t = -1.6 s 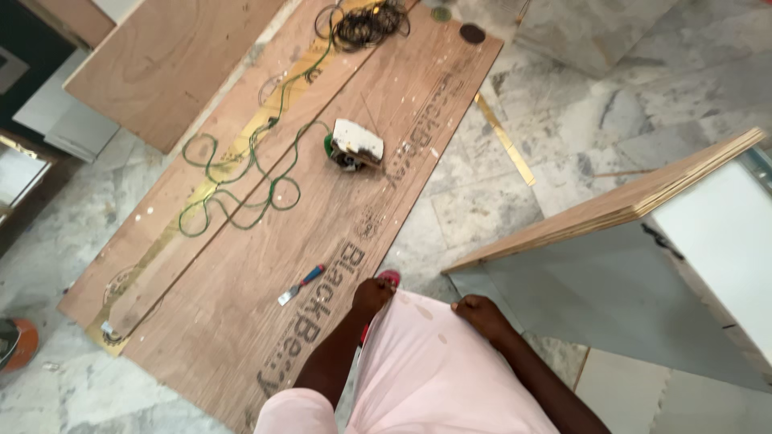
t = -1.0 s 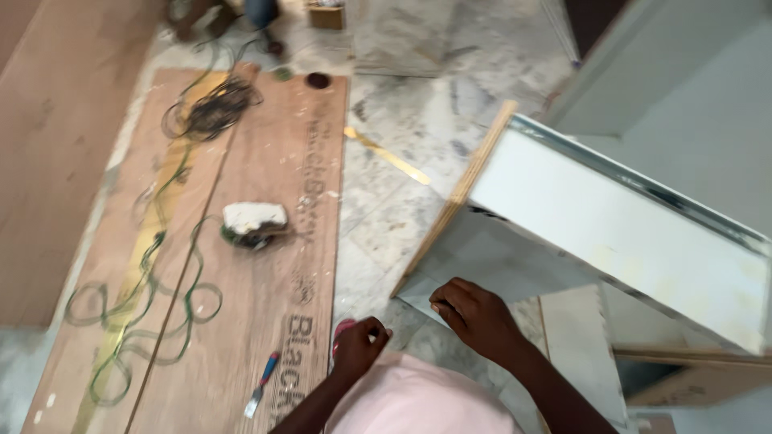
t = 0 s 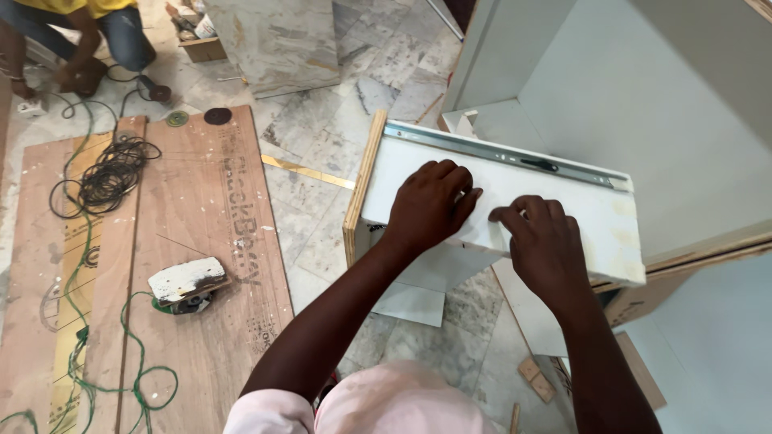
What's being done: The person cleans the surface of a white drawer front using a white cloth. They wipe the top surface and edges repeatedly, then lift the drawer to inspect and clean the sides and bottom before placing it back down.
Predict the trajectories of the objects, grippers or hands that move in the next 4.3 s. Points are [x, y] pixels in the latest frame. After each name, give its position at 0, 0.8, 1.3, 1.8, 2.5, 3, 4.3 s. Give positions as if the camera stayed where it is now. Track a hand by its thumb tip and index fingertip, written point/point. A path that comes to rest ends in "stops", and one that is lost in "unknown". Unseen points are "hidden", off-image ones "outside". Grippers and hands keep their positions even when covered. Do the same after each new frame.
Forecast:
crumpled off-white wad: [424, 273] [455, 199] [455, 197] [455, 196] [459, 193] [457, 196] [458, 174]
left hand: [477, 192]/[461, 192] [476, 193]/[459, 193] [476, 192]/[458, 193] [475, 191]/[457, 193] [479, 189]/[462, 191] [479, 190]/[461, 192] [460, 187]/[466, 154]
right hand: [522, 235]/[497, 218] [517, 236]/[496, 228] [520, 237]/[500, 230] [522, 232]/[509, 224] [517, 226]/[524, 220] [511, 233]/[514, 232] [472, 263]/[482, 254]

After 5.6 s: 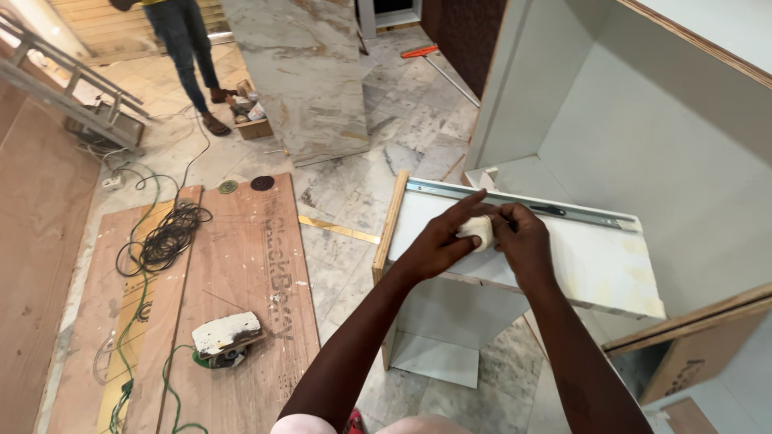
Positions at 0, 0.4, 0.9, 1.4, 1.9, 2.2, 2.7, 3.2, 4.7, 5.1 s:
crumpled off-white wad: [476, 233] [478, 241] [472, 214] [470, 218] [452, 223] [453, 224] [461, 233] stops
left hand: [475, 241]/[489, 199] [472, 258]/[496, 225] [483, 220]/[471, 201] [482, 228]/[468, 202] [464, 210]/[469, 214] [476, 223]/[467, 218] [482, 241]/[476, 220] [483, 240]/[476, 224] stops
right hand: [493, 215]/[490, 217] [494, 222]/[497, 205] [496, 218]/[486, 205] [475, 238]/[480, 204] [511, 227]/[502, 217] [566, 267]/[556, 260] [555, 279]/[533, 268] [550, 274]/[534, 273] [559, 274]/[547, 272] [560, 279]/[543, 273]

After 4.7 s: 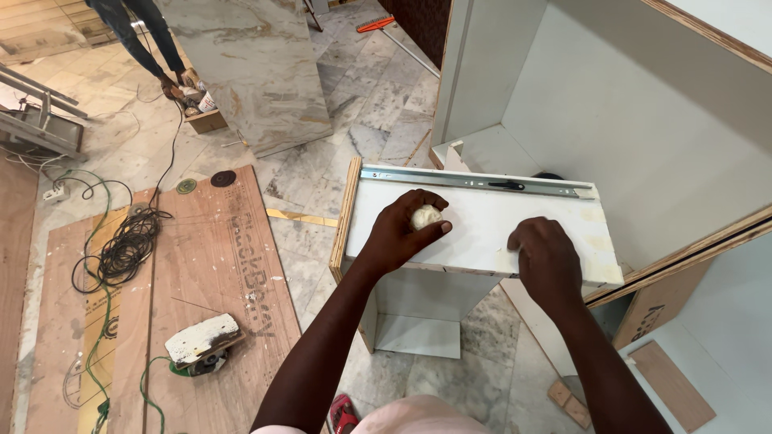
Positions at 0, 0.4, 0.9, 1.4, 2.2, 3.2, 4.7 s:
left hand: [449, 226]/[440, 209] [449, 226]/[440, 209] [449, 227]/[439, 210] [450, 227]/[440, 210] [453, 229]/[442, 211] [448, 224]/[438, 206] [450, 238]/[458, 202]
right hand: [526, 247]/[515, 246] [528, 251]/[511, 247] [533, 249]/[510, 242] [506, 257]/[507, 250] [500, 258]/[501, 250] [498, 318]/[497, 315] [460, 211]/[456, 206]

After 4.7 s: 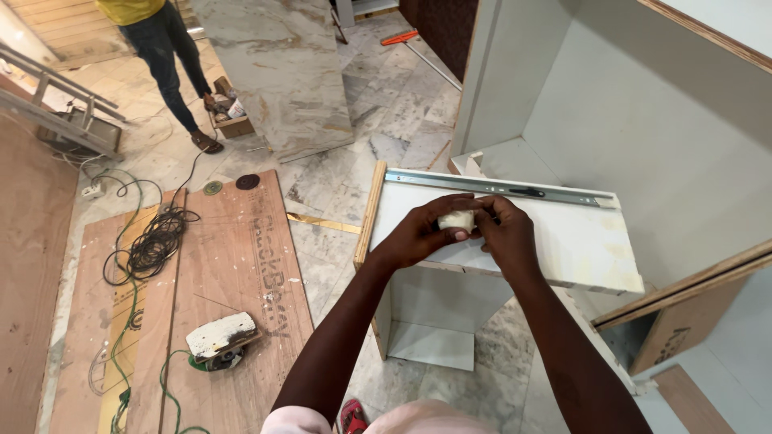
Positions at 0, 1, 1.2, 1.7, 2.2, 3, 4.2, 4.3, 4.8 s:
crumpled off-white wad: [456, 221] [448, 223] [435, 221] [422, 215] stops
left hand: [466, 236]/[476, 201] [456, 202]/[461, 203] [446, 206]/[446, 204] [442, 219]/[431, 207] [440, 206]/[438, 203] [441, 209]/[439, 206] [443, 213]/[437, 207] [443, 215]/[437, 207] [438, 211]/[440, 203]
right hand: [477, 211]/[473, 207] [486, 214]/[489, 207] [537, 219]/[537, 212] [548, 256]/[541, 250] [549, 260]/[540, 258] [541, 264]/[546, 261] [533, 301]/[532, 296] [537, 303]/[534, 297] [487, 335]/[488, 325]

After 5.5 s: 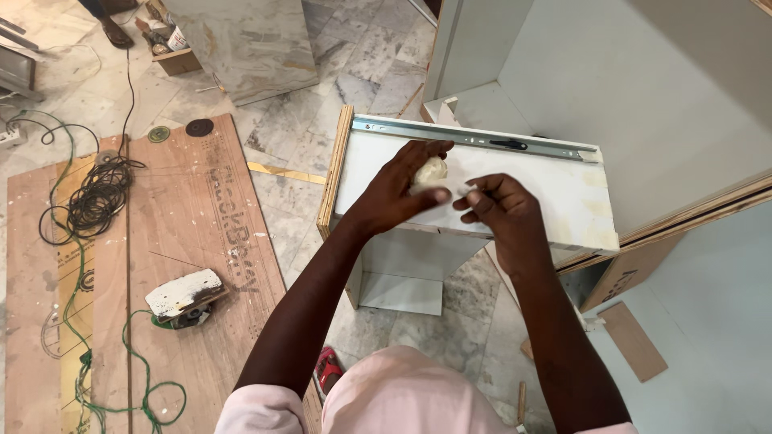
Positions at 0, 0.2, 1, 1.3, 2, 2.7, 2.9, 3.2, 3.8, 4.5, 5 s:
left hand: [444, 189]/[448, 143] [445, 193]/[453, 142] [452, 208]/[435, 165] [457, 205]/[439, 185] [456, 193]/[438, 171] [456, 192]/[439, 172] [456, 192]/[438, 172] [456, 194]/[438, 173] [456, 193]/[437, 171] [457, 196]/[437, 173] [444, 190]/[428, 168]
right hand: [472, 195]/[469, 189] [474, 172]/[471, 169] [574, 190]/[555, 187] [580, 216]/[568, 210] [578, 218]/[568, 213] [567, 220]/[565, 213] [571, 222]/[573, 224] [572, 223]/[582, 210] [556, 236]/[555, 230] [568, 270]/[565, 265] [483, 291]/[488, 274]

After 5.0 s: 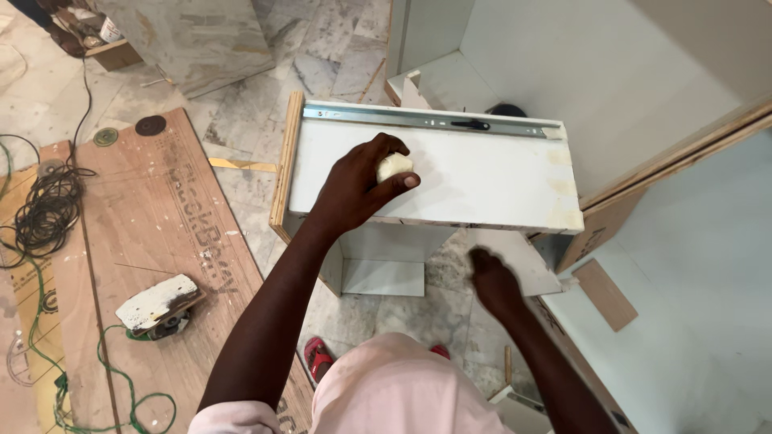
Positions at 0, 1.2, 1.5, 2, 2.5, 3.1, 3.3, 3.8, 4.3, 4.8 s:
crumpled off-white wad: [394, 169] [412, 176] [414, 177] [422, 176] [425, 177] [404, 163] [401, 166] stops
left hand: [421, 178]/[404, 154] [429, 201]/[436, 147] [424, 200]/[436, 148] [426, 195]/[445, 152] [432, 208]/[436, 155] [429, 188]/[412, 147] [426, 184]/[414, 153] [416, 159]/[416, 153] [419, 163]/[414, 159] [420, 165]/[416, 162]
right hand: [468, 274]/[472, 256] [443, 175]/[443, 175] [442, 165]/[435, 163] [448, 156]/[444, 141] [441, 154]/[446, 140] [492, 172]/[490, 164] [601, 164]/[594, 156] [580, 212]/[569, 204] stops

